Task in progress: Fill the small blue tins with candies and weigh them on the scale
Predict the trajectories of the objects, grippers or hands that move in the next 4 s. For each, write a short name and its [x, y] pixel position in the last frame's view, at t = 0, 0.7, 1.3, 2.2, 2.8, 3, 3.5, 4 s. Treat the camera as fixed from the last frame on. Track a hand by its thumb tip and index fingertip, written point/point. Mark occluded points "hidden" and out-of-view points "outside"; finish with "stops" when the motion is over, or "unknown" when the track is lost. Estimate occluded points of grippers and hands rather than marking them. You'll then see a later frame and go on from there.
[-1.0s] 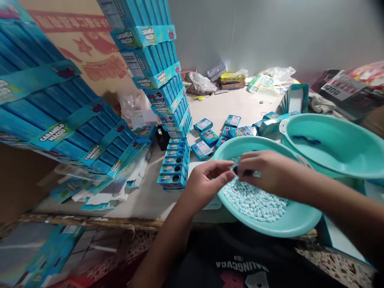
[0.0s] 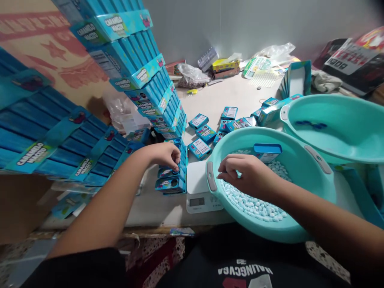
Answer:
small round blue cap: hidden hidden hidden [220, 167] [198, 208] [192, 205] [181, 190] [171, 175]
left hand: [177, 170]/[174, 165] [172, 159]/[169, 159] [175, 164]/[168, 158] [224, 175]/[215, 170] [177, 184]/[175, 178] [189, 209]/[185, 202] [186, 208]/[187, 211] [173, 174]/[174, 170]
right hand: [221, 176]/[238, 179] [228, 158]/[247, 162] [227, 157]/[245, 162] [218, 159]/[234, 161] [228, 150]/[231, 151] [226, 152]/[228, 153] [224, 154]/[227, 154] [223, 158]/[225, 158]

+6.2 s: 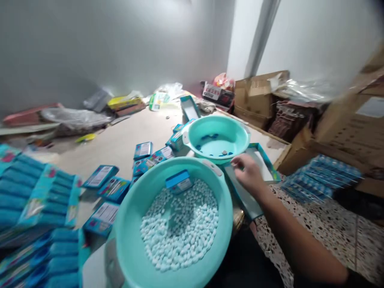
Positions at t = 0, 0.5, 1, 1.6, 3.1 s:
empty blue cardboard display tray: [246, 194] [250, 196] [254, 198] [243, 192] [243, 192]
blue display tray filled with tins: [45, 262] [45, 262] [45, 262] [45, 262] outside
right hand: [237, 162]/[233, 162] [218, 178]/[215, 175] [226, 170]/[224, 172] [145, 283]/outside [177, 186]/[176, 182]

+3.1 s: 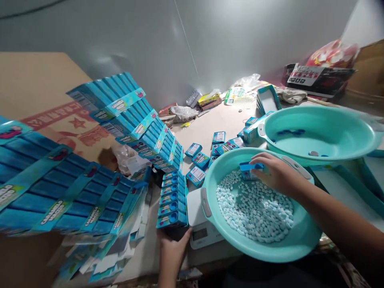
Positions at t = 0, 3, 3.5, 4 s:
empty blue cardboard display tray: [348, 200] hidden [200, 197] [159, 196]
blue display tray filled with tins: [173, 202] [174, 211] stops
left hand: [183, 225]/[161, 222] [191, 171]/[184, 159] [223, 233]/[209, 211] [147, 215]/[143, 209]

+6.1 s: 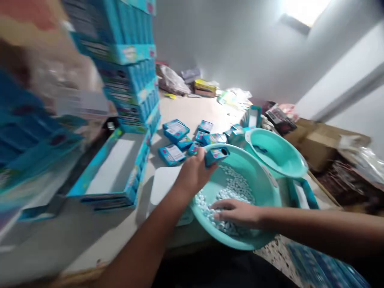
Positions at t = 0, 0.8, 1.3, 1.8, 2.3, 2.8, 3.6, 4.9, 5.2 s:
small blue candy tin: [216, 155] [213, 156] [221, 175] [218, 176] [215, 175] [213, 167] [213, 158] [210, 158] [205, 153]
left hand: [215, 164]/[207, 155] [214, 162]/[208, 149] [218, 182]/[215, 170] [220, 184]/[214, 171] [221, 183]/[216, 168] [214, 176]/[208, 164] [214, 170]/[206, 159] [214, 167]/[205, 157] [212, 161]/[201, 149]

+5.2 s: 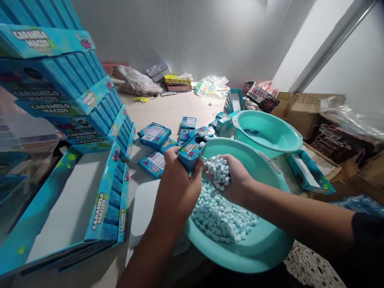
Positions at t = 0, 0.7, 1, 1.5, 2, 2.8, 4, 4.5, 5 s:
small blue candy tin: [191, 152] [215, 176] [215, 176] [215, 175] [214, 174] [208, 168] [143, 169] [135, 172] [137, 187]
left hand: [200, 160]/[183, 150] [218, 188]/[208, 176] [219, 187]/[208, 176] [219, 187]/[209, 174] [220, 186]/[209, 172] [216, 177]/[202, 164] [150, 168]/[128, 152] [125, 183]/[118, 157] [125, 195]/[135, 170]
right hand: [217, 157]/[214, 158] [250, 129]/[238, 129] [249, 131]/[235, 133] [247, 131]/[230, 132] [236, 138]/[217, 146] [221, 158]/[214, 153] [194, 179]/[196, 183] [189, 194]/[190, 191] [195, 189]/[196, 187]

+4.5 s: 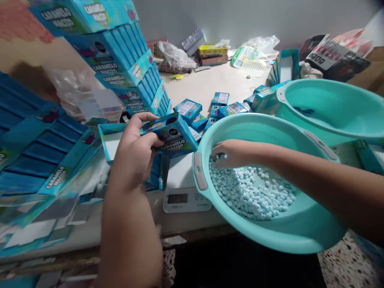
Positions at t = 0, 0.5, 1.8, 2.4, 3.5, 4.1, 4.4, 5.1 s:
small blue candy tin: [170, 135] [171, 148] [185, 155] stops
left hand: [162, 142]/[157, 119] [162, 152]/[169, 133] [148, 147]/[146, 143] [150, 139]/[156, 134] [127, 139]/[131, 128] [119, 140]/[122, 127] [122, 141]/[128, 129] [129, 140]/[130, 129]
right hand: [214, 166]/[215, 164] [221, 163]/[221, 162] [221, 174]/[218, 163] [216, 141]/[214, 138] unknown

